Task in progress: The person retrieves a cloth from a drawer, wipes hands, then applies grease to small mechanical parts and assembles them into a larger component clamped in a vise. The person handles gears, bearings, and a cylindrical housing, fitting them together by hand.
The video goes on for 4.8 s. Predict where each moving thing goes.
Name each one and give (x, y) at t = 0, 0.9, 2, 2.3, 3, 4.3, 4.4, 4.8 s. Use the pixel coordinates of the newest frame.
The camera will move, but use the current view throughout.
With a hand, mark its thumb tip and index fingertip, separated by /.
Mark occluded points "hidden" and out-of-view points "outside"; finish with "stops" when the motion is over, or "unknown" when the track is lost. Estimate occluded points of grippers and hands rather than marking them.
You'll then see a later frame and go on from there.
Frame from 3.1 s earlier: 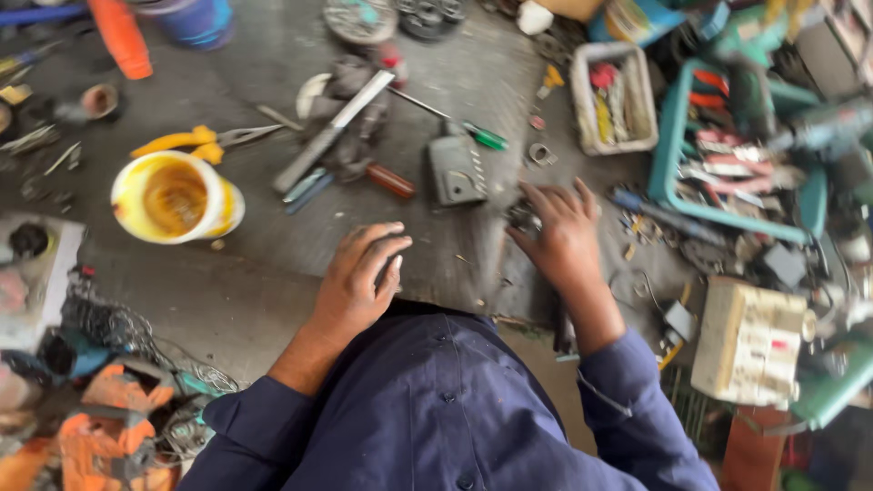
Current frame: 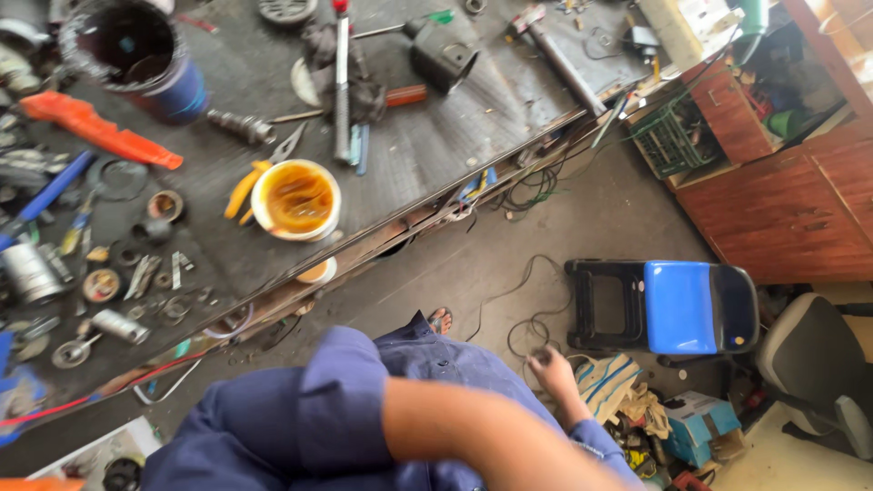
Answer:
grey rag: (344, 75) outside (442, 224) (472, 251) (602, 318) (826, 162) (836, 157) (858, 95)
right hand: (510, 339)/(527, 331) (647, 222)/(574, 182) (588, 339)/(501, 253) (559, 294)/(533, 237) (677, 293)/(645, 259) outside outside outside

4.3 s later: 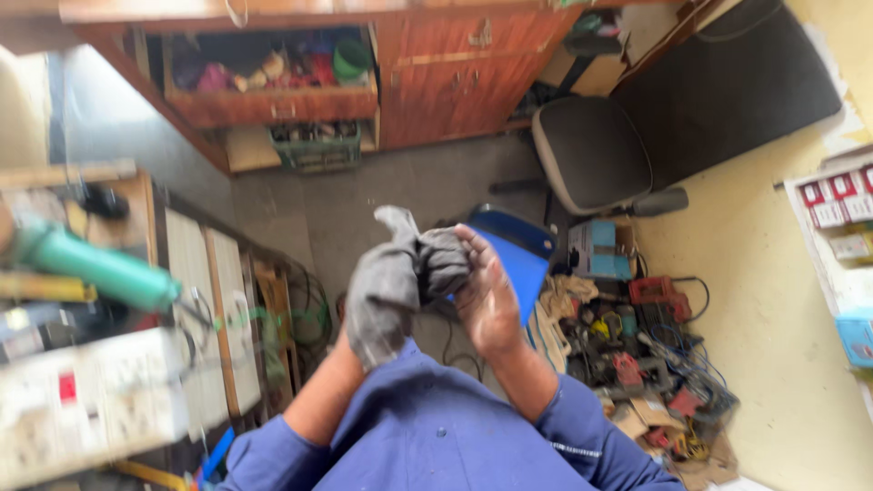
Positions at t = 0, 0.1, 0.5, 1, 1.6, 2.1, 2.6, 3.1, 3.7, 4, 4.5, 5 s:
grey rag: (396, 280) (394, 257) (327, 163) (413, 101) (335, 140) (307, 101) (315, 113) (317, 143) (312, 151) (241, 112) (247, 96) (377, 177)
wooden drawer: (273, 104) (273, 104) (273, 104) (273, 104) (273, 104) (261, 105) (266, 108) (269, 137) (268, 143) (274, 141) stops
clear plastic bag of cloths: (187, 75) (187, 75) (187, 75) (187, 75) (187, 75) (187, 75) (187, 75) (187, 75) (187, 75) (200, 86) (212, 80) (365, 146)
left hand: (409, 267)/(411, 245) (410, 245)/(413, 218) (363, 172)/(355, 153) (411, 82)/(420, 78) (323, 131)/(324, 123) (301, 90)/(301, 77) (304, 94)/(304, 80) (305, 132)/(307, 123) (300, 138)/(293, 122) (240, 91)/(220, 79) (238, 82)/(230, 65) (383, 173)/(376, 165)
right hand: (497, 262)/(457, 229) (472, 241)/(432, 197) (426, 195)/(352, 148) (444, 106)/(426, 113) (349, 113)/(348, 93) (330, 99)/(324, 77) (336, 100)/(333, 85) (350, 137)/(347, 126) (349, 148)/(346, 135) (343, 140)/(339, 126) (343, 143)/(342, 127) (380, 130)/(355, 137)

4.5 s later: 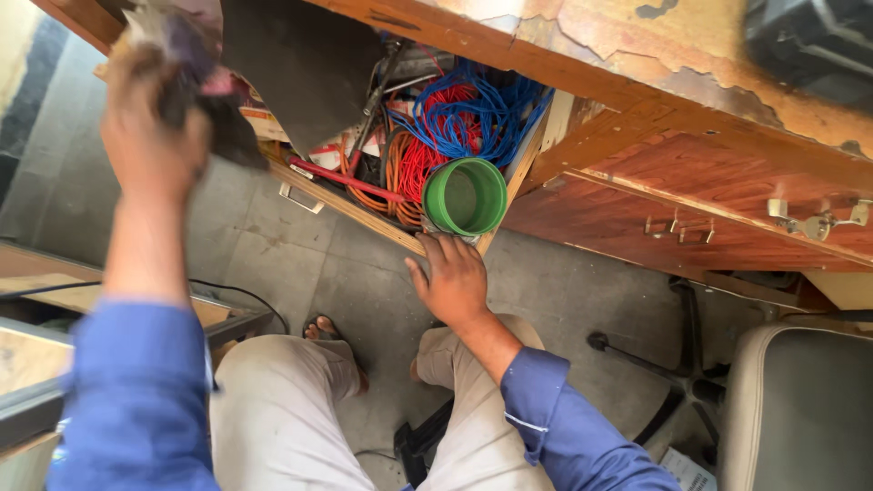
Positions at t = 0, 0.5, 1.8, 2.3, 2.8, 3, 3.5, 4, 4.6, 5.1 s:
grey rag: (218, 125) (404, 395) hidden (348, 348) (278, 342) (184, 361) (169, 419) outside outside outside
wooden drawer: (300, 181) (320, 192) stops
clear plastic bag of cloths: (175, 44) (441, 305) (477, 358) (390, 284) (310, 304) (33, 487) hidden outside (290, 58) (52, 140)
purple cloth: hidden (429, 340) (485, 392) (384, 310) (290, 339) (45, 480) hidden hidden hidden hidden
left hand: (210, 83)/(197, 36) (441, 413)/(433, 394) (469, 389)/(464, 379) (328, 273)/(330, 263) (133, 291)/(137, 264) unknown
right hand: (406, 260)/(418, 231) (486, 281)/(432, 263) (491, 336)/(460, 308) (419, 282)/(404, 236) (367, 309)/(373, 264) (267, 417)/(280, 295) unknown

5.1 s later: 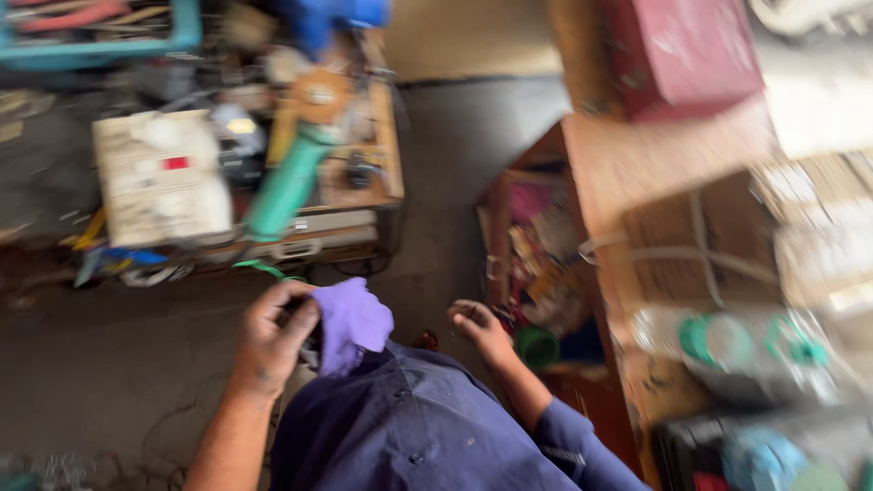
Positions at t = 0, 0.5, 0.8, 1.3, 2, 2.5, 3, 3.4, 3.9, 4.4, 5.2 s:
grey rag: (297, 327) (169, 337) (47, 426) outside outside outside stops
purple cloth: (349, 321) (109, 339) outside outside outside outside outside outside outside outside outside
left hand: (318, 305)/(319, 300) (38, 365)/(33, 343) outside outside outside outside outside outside outside outside outside
right hand: (450, 307)/(447, 297) (149, 332)/(147, 308) (3, 307)/outside outside outside outside outside outside outside outside outside

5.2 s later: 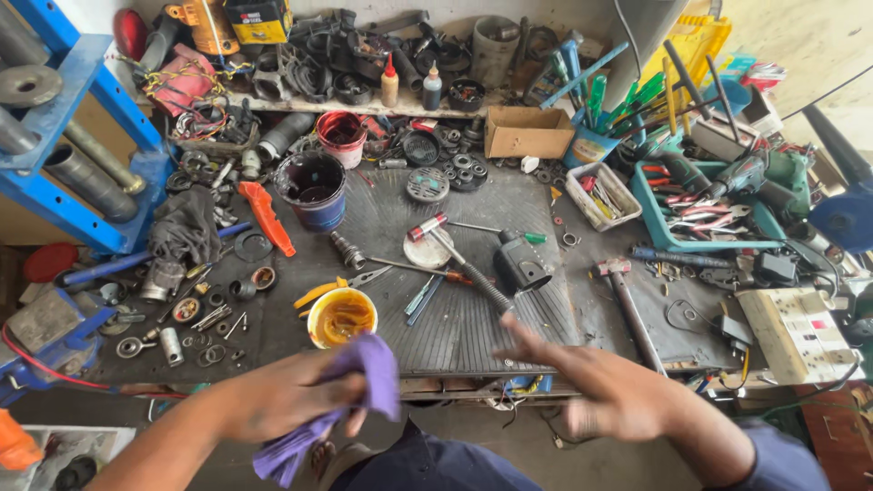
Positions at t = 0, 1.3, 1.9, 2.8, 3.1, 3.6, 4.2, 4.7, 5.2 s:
purple cloth: (341, 398) (509, 364) (429, 377) (420, 403) (459, 377) (421, 420) (436, 416) (493, 383) (484, 422)
left hand: (372, 401)/(379, 408) (494, 389)/(472, 327) (412, 392)/(409, 364) (415, 366)/(427, 367) (444, 403)/(441, 375) (436, 368)/(461, 365) (493, 391)/(498, 375) (509, 420)/(514, 401) (477, 438)/(468, 427)
right hand: (574, 428)/(508, 328) (514, 325)/(466, 326) (522, 335)/(460, 324) (451, 380)/(449, 361) (483, 345)/(475, 345) (455, 331)/(457, 319) (458, 407)/(457, 353) (481, 317)/(470, 332) (489, 434)/(459, 439)

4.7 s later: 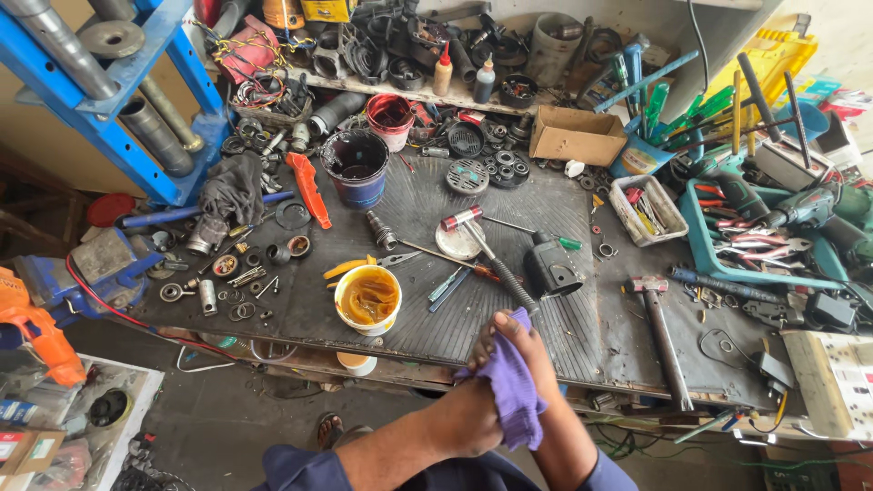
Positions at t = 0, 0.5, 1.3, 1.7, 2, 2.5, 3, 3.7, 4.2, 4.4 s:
purple cloth: (510, 382) (495, 420) (457, 375) (479, 375) (459, 348) (439, 368) (476, 382) (467, 345) (349, 308) (331, 351)
left hand: (521, 422)/(530, 404) (487, 435)/(479, 422) (472, 394)/(473, 347) (447, 329)/(460, 342) (472, 370)/(454, 341) (453, 389)/(464, 364) (455, 361)/(473, 371) (455, 404)/(459, 378) (329, 353)/(334, 331) (313, 378)/(321, 336)
right hand: (507, 315)/(494, 328) (500, 432)/(468, 432) (615, 350)/(536, 283) outside/(459, 365) (520, 411)/(455, 392) (531, 384)/(478, 344) (447, 370)/(444, 349) (456, 316)/(451, 322) (400, 310)/(394, 303) (329, 346)/(338, 327)

